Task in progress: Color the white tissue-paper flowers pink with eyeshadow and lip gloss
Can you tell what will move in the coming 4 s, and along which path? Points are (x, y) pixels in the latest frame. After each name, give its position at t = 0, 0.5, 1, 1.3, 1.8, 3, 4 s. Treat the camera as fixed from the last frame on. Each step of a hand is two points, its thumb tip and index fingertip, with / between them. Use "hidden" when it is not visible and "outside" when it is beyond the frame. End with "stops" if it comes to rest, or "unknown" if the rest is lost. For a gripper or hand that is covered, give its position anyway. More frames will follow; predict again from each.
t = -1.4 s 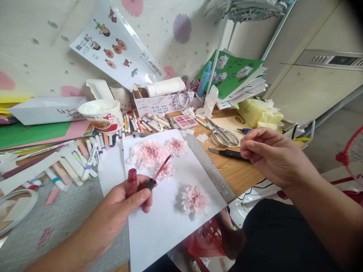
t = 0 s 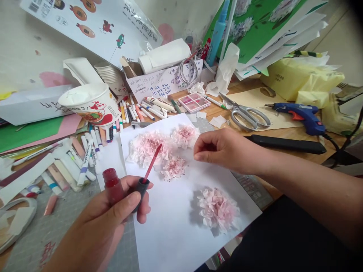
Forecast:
left hand: (143, 191)/(145, 205) (145, 193)/(146, 204) (145, 192)/(146, 210) (145, 191)/(147, 207) (145, 193)/(146, 208) (145, 191)/(149, 197) (146, 188)/(147, 189)
right hand: (195, 159)/(198, 161) (194, 174)/(195, 176) (202, 164)/(203, 165) (193, 152)/(198, 155) (197, 166)/(194, 167) (197, 156)/(200, 160) outside

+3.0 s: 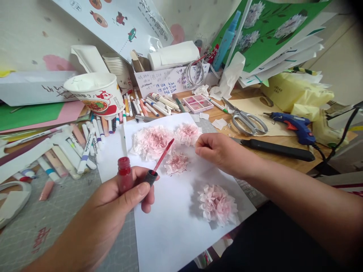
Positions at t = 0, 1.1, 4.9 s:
lip gloss applicator wand with black cap: (154, 171) (149, 169) (206, 144)
left hand: (150, 181)/(151, 188) (152, 178)/(151, 180) unknown
right hand: (199, 153)/(203, 157) (349, 162)/(350, 164) (208, 138)/(207, 145)

